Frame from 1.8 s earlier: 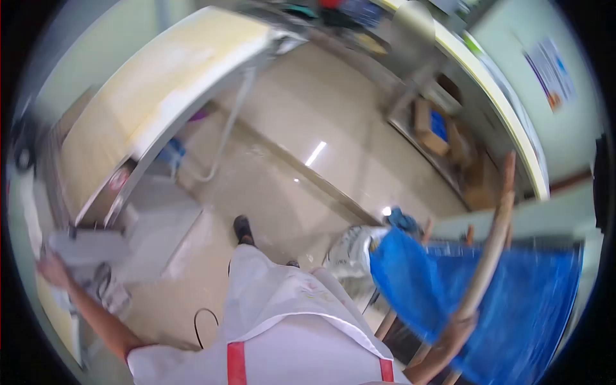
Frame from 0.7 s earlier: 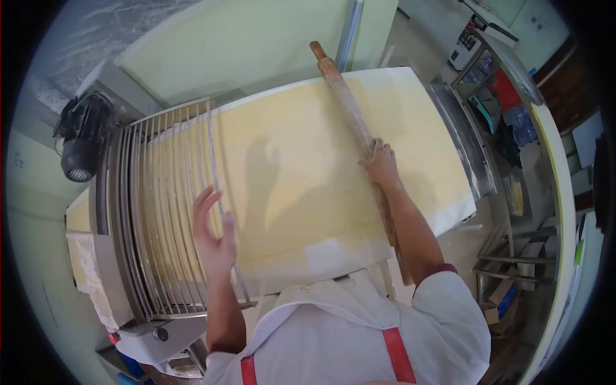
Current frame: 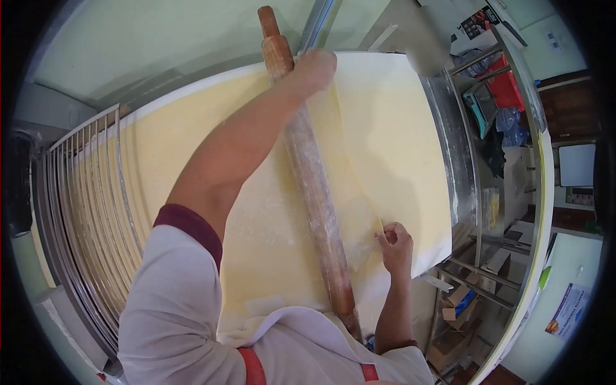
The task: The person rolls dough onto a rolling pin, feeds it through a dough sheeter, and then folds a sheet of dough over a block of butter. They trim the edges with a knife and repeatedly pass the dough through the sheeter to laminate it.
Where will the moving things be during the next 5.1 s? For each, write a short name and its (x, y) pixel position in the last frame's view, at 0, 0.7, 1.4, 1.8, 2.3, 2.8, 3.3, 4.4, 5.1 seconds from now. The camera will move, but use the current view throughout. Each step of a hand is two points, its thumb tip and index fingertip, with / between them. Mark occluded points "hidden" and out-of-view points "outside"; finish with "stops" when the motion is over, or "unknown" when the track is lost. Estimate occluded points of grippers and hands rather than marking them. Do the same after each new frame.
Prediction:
long wooden rolling pin: (313, 183) (318, 192) (427, 112) stops
long thin dough sheet: (255, 202) (222, 205) (65, 269) (65, 269) (65, 269) (71, 238) (76, 243) (74, 240) (73, 247)
left hand: (326, 70)/(324, 61) (198, 209)/(182, 185) outside outside (76, 330)/(75, 326) (42, 244)/(38, 237) (38, 219)/(38, 217) (35, 215)/(36, 213) (35, 222)/(36, 217)
right hand: (380, 234)/(384, 231) (293, 204)/(312, 164) (119, 379)/(106, 362) (89, 368)/(78, 357) unknown

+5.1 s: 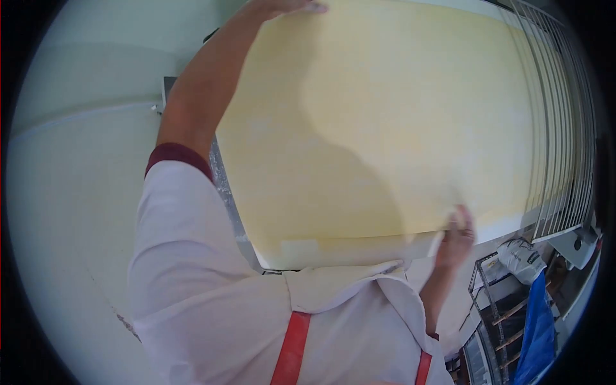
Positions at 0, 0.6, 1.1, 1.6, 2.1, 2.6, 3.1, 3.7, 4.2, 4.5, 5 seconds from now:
long thin dough sheet: (395, 120) (441, 121) (497, 126) (517, 113) (577, 105) (577, 105) (577, 105) hidden hidden hidden (578, 117)
left hand: (317, 15)/(313, 11) (331, 38)/(332, 36) (481, 73)/(483, 48) (527, 75)/(526, 55) (467, 61)/(449, 48) unknown
right hand: (451, 218)/(459, 204) (409, 243)/(404, 239) (447, 75)/(458, 46) (488, 266)/(497, 255) (565, 298)/(566, 294) (588, 234)/(588, 230) unknown

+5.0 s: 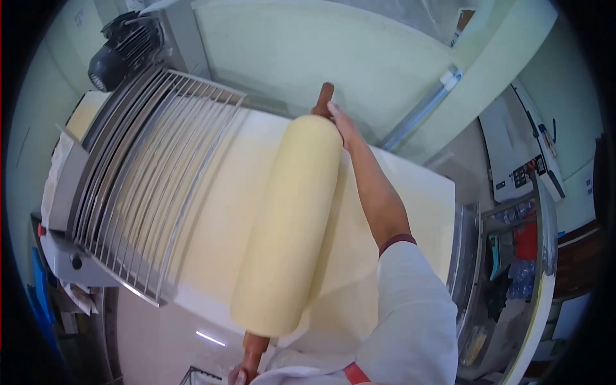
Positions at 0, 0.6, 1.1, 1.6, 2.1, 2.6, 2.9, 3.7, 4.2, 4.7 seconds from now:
long wooden rolling pin: (291, 226) (247, 318) outside hidden hidden hidden hidden hidden hidden hidden
long thin dough sheet: (291, 226) (262, 291) outside hidden hidden hidden hidden hidden hidden hidden
left hand: (253, 351)/(259, 344) outside unknown
right hand: (329, 105)/(326, 107) (334, 153)/(326, 165) (52, 316)/(52, 307) unknown

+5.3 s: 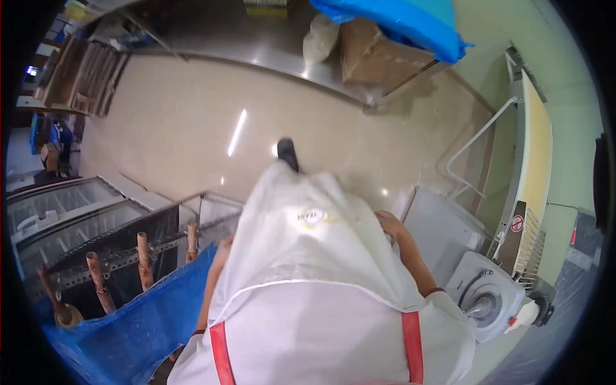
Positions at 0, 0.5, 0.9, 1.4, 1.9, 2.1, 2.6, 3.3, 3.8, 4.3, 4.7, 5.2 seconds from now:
rectangular dough slab: (404, 12) (404, 12) (404, 12) (404, 12) (404, 12) (404, 12) (404, 12) (383, 10) (369, 61) (423, 89) (464, 142) (490, 152)
blue plastic wrapping sheet: (404, 19) (404, 19) (404, 19) (404, 19) (404, 19) (404, 19) (404, 19) (381, 15) (367, 67) (418, 95) (459, 145) (486, 152)
left hand: (240, 242)/(241, 238) (232, 187)/(237, 192) (295, 195)/(300, 195) (251, 206)/(253, 206) (223, 174)/(227, 177) (193, 190)/(194, 191) (223, 60)/(220, 55) outside (285, 1)/(306, 19) (415, 60)/(410, 70) (476, 113)/(465, 117) (500, 105)/(490, 107)
right hand: (371, 218)/(370, 216) (389, 202)/(383, 202) (416, 176)/(412, 178) (428, 174)/(424, 174) (419, 160)/(417, 160) (415, 157)/(412, 159) (438, 120)/(437, 123) (449, 30)/(441, 41) (431, 99)/(425, 99) (435, 190)/(435, 182) (467, 205)/(465, 204) (468, 203)/(462, 205)

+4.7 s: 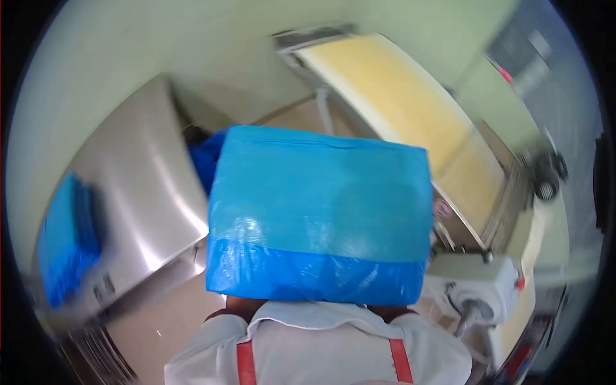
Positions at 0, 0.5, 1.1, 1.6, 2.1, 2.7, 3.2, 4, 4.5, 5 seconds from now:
rectangular dough slab: (320, 212) (357, 162) (405, 107) stops
blue plastic wrapping sheet: (320, 217) (350, 172) (394, 117) (435, 79) (380, 125) (435, 89) (363, 132) stops
left hand: (285, 213)/(287, 215) (309, 135)/(306, 145) (359, 61)/(358, 69) (420, 4)/(426, 10) (367, 63)/(367, 63) (335, 56)/(334, 61) (417, 91)/(420, 77) (388, 74)/(388, 62) (380, 73)/(382, 61) (347, 61)/(350, 55)
right hand: (376, 256)/(376, 251) (382, 234)/(381, 237) (423, 145)/(421, 149) (511, 89)/(507, 89) (438, 145)/(444, 146) (441, 155)/(432, 160) (532, 252)/(531, 253) (552, 246)/(551, 245) (502, 202)/(504, 203) (375, 72)/(388, 70)

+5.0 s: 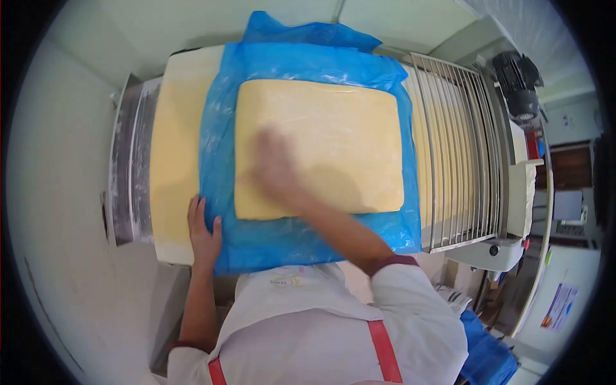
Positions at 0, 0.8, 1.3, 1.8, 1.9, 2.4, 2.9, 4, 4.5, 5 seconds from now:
rectangular dough slab: (319, 147) (319, 147) (319, 147) (320, 155) (314, 155) (390, 159) (212, 231) stops
blue plastic wrapping sheet: (298, 236) (289, 224) (326, 226) (305, 70) (303, 70) (382, 137) (315, 152) (224, 348) (252, 353) (246, 369)
left hand: (215, 217)/(202, 199) (208, 221)/(209, 214) (194, 196)/(210, 188) (201, 221)/(211, 211) (196, 215)/(205, 205) (433, 78)/(411, 50) (276, 171)/(262, 138) (249, 362)/(249, 365) (240, 331)/(231, 332) (218, 355)/(219, 358)
right hand: (252, 171)/(262, 141) (334, 158)/(365, 133) (249, 233)/(242, 216) (284, 143)/(300, 109) (277, 143)/(293, 109) (430, 65)/(407, 48) (408, 148)/(405, 145) (156, 316)/(154, 306) (214, 313)/(211, 307) (209, 314)/(200, 303)

